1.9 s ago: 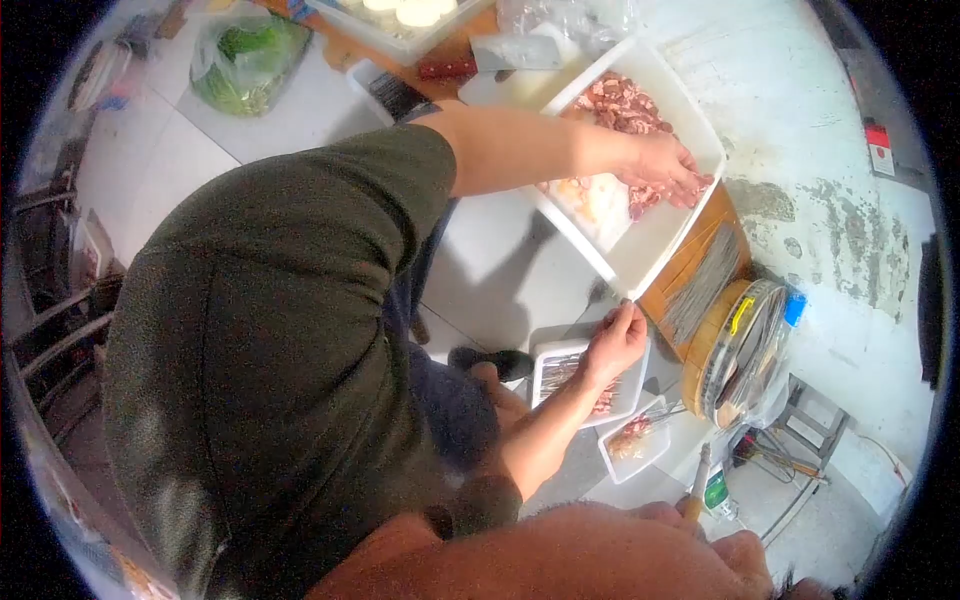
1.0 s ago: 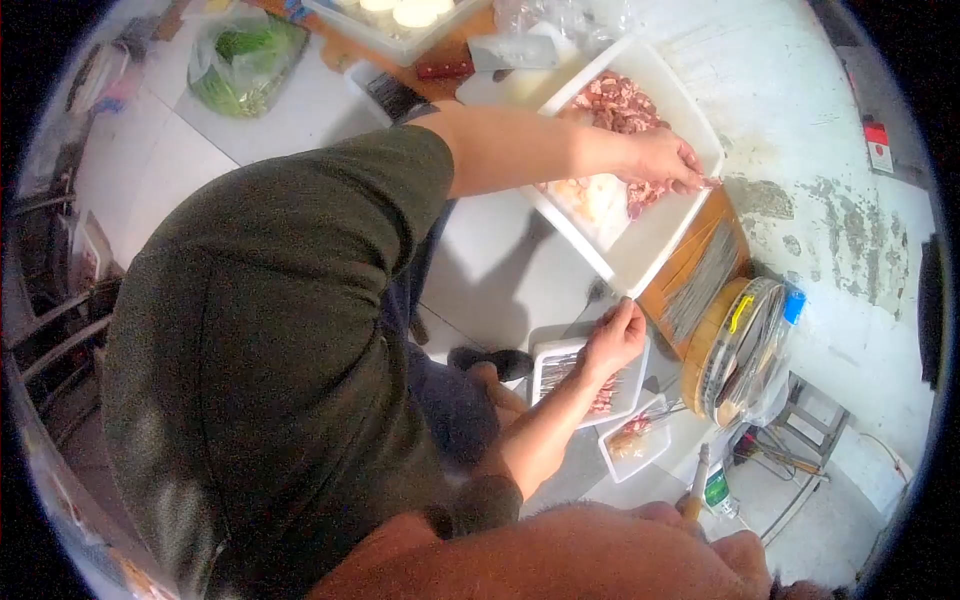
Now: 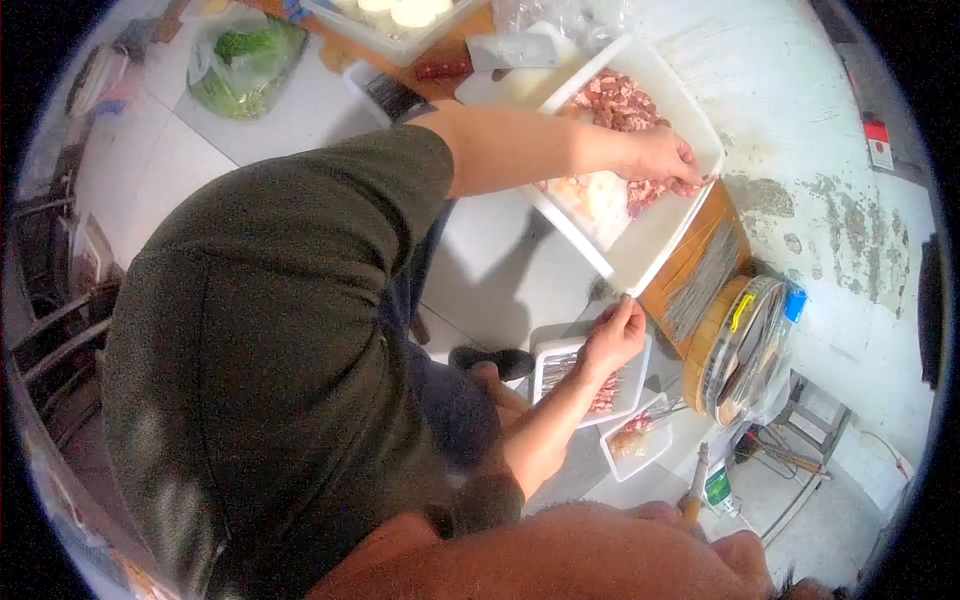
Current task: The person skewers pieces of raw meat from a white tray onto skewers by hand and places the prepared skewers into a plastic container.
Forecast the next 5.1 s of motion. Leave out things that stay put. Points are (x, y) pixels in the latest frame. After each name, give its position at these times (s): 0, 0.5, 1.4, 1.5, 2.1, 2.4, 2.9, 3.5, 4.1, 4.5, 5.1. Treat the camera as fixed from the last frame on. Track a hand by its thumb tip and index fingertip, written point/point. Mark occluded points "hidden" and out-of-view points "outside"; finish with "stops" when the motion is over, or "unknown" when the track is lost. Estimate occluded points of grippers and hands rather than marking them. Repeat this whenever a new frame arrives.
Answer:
flat metal skewer: (667, 243) (668, 241) (667, 237) (663, 233) (656, 226) stops
dark red chunk of raw meat: (705, 180) (704, 178) (698, 169) (695, 155) (690, 140) (690, 141) (692, 146) (694, 158) (689, 173) stops
left hand: (698, 184)/(695, 184) (699, 177)/(699, 183) (697, 183)/(697, 194) (699, 170)/(699, 181) (702, 153)/(702, 164) (702, 153)/(704, 164) (702, 159)/(701, 171) (703, 171)/(702, 187) stops

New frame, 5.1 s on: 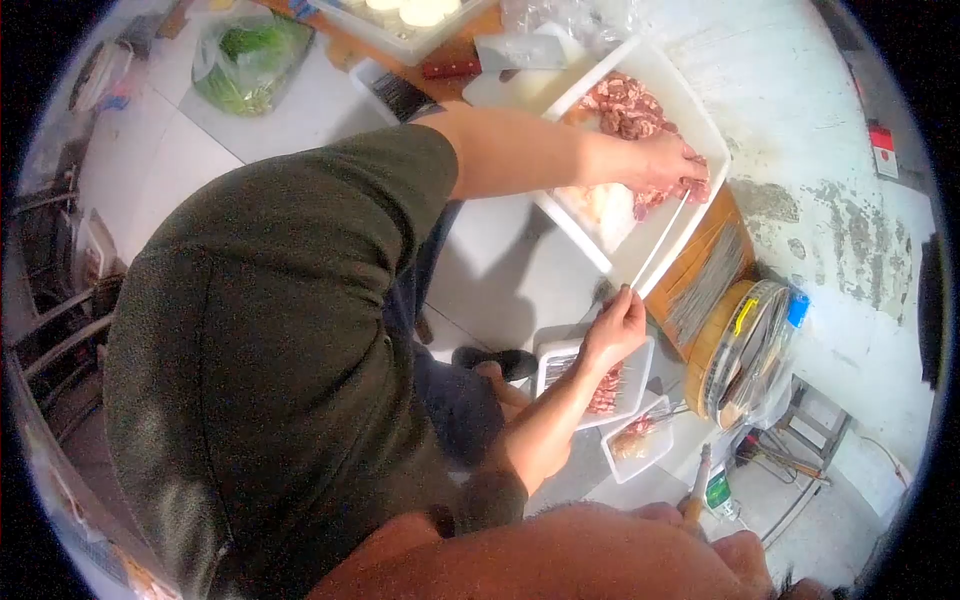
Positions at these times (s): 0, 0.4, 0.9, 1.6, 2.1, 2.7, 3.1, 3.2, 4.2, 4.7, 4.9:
flat metal skewer: (667, 229) (663, 231) (670, 231) (673, 231) (675, 231) (675, 231) (674, 230) (672, 232) (676, 257) (654, 248) (652, 242)
dark red chunk of raw meat: (694, 183) (692, 180) (694, 191) (684, 208) (688, 202) (691, 202) (688, 204) (682, 212) (685, 242) (662, 228) (659, 223)
left hand: (705, 178)/(706, 187) (706, 174)/(704, 184) (708, 181)/(707, 195) (704, 195)/(700, 211) (699, 201)/(693, 215) (699, 217)/(698, 219) (693, 218)/(691, 224) (691, 215)/(691, 224) (631, 187)/(633, 184) (690, 171)/(692, 169) (691, 164)/(692, 166)
right hand: (627, 289)/(620, 289) (625, 290)/(616, 292) (629, 290)/(617, 291) (633, 284)/(627, 281) (641, 288)/(645, 288) (637, 284)/(630, 283) (639, 282)/(634, 280) (640, 282)/(634, 281) (638, 314)/(635, 310) (624, 303)/(617, 300) (622, 300)/(614, 298)

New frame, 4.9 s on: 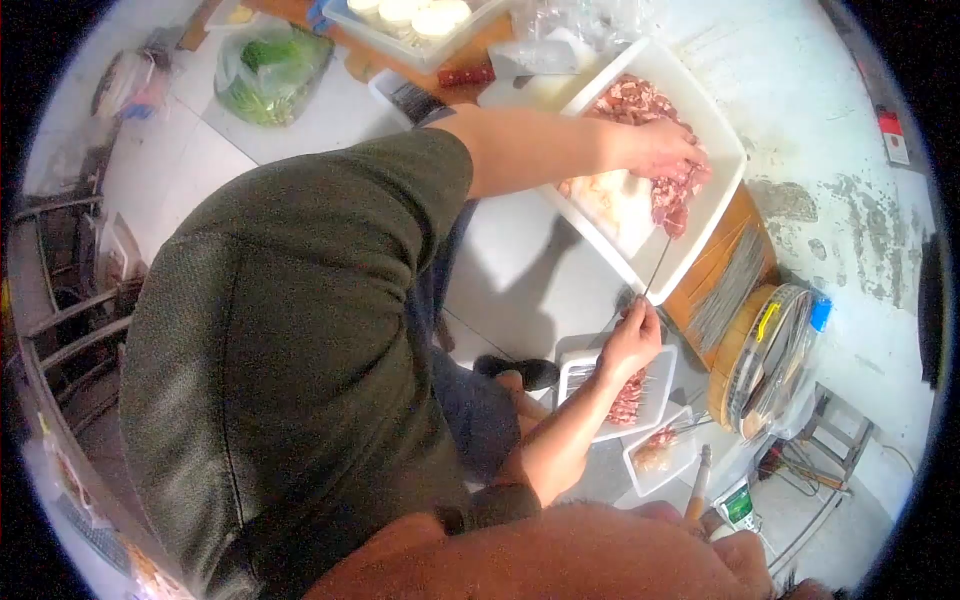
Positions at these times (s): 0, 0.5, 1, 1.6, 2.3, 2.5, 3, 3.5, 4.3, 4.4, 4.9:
flat metal skewer: (669, 242) (669, 243) (676, 240) (679, 237) (681, 233) (680, 232) (679, 231) (679, 229) (684, 224) (681, 228) (699, 260)
dark red chunk of raw meat: (675, 222) (677, 222) (683, 221) (685, 219) (687, 215) (686, 214) (685, 215) (685, 211) (688, 211) (686, 218) (705, 248)
pale pink piece of raw meat: (698, 174) (701, 178) (703, 182) (704, 181) (706, 176) (703, 171) (701, 171) (701, 172) (697, 192) (695, 200) (717, 228)
left hand: (704, 160)/(706, 163) (711, 164)/(710, 167) (712, 174)/(713, 180) (715, 173)/(711, 179) (719, 166)/(717, 177) (716, 165)/(713, 172) (715, 163)/(714, 173) (715, 165)/(716, 168) (706, 199)/(702, 208) (706, 205)/(701, 213) (643, 142)/(644, 139)
right hand: (640, 302)/(633, 300) (640, 298)/(631, 298) (645, 297)/(638, 294) (646, 296)/(638, 294) (647, 291)/(638, 289) (646, 291)/(637, 287) (645, 292)/(634, 290) (645, 292)/(636, 289) (653, 275)/(638, 284) (653, 275)/(638, 283) (669, 303)/(658, 302)

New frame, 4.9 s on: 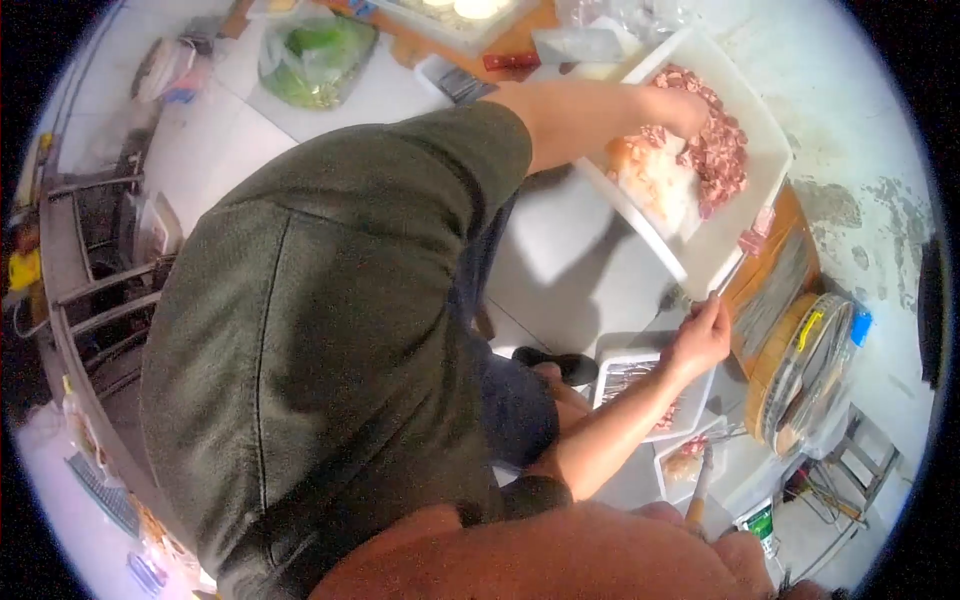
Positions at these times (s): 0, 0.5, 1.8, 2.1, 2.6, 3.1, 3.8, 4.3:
flat metal skewer: (746, 253) (742, 269) (728, 261) (722, 253) (719, 246) (721, 244) (711, 242) (710, 237)
dark red chunk of raw meat: (751, 242) (750, 257) (734, 249) (725, 244) (722, 236) (722, 236) (713, 232) (711, 228)
pale pink piece of raw meat: (763, 220) (762, 234) (745, 225) (734, 219) (731, 213) (732, 213) (722, 209) (720, 204)
marbled strip of raw meat: hidden hidden (714, 166) (745, 163) (743, 163) (744, 166) (746, 159) (746, 154)
left hand: (690, 133)/(691, 131) (657, 138)/(655, 135) (715, 162)/(721, 166) (735, 170)/(744, 167) (744, 162)/(749, 173) (747, 172)/(746, 181) (753, 146)/(757, 155) (751, 148)/(754, 152)
right hand: (714, 298)/(703, 296) (712, 313)/(705, 310) (701, 308)/(696, 307) (696, 304)/(687, 304) (694, 296)/(685, 298) (694, 295)/(686, 297) (688, 292)/(672, 301) (685, 289)/(669, 297)

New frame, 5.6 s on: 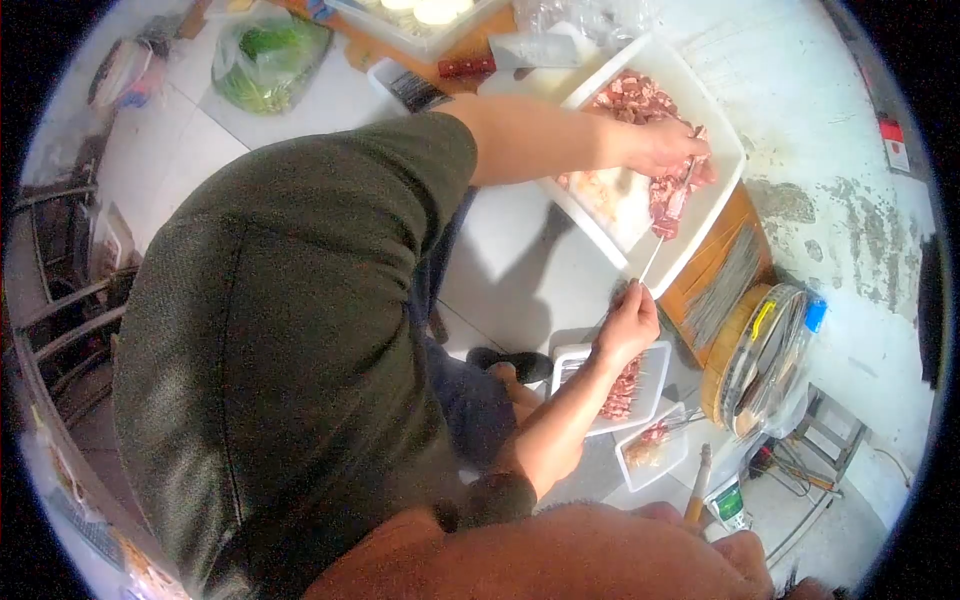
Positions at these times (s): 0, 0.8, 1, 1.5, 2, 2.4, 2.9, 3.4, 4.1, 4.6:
left hand: (708, 157)/(709, 165) (707, 158)/(706, 167) (707, 160)/(706, 167) (708, 172)/(708, 184) (714, 161)/(715, 170) (711, 162)/(718, 170) (718, 159)/(717, 175) (716, 173)/(714, 183) (718, 141)/(719, 153) (717, 148)/(718, 161)
right hand: (638, 284)/(623, 290) (641, 280)/(631, 282) (641, 279)/(632, 280) (646, 273)/(635, 276) (649, 278)/(637, 281) (647, 280)/(637, 283) (650, 286)/(651, 288) (649, 280)/(640, 284) stops

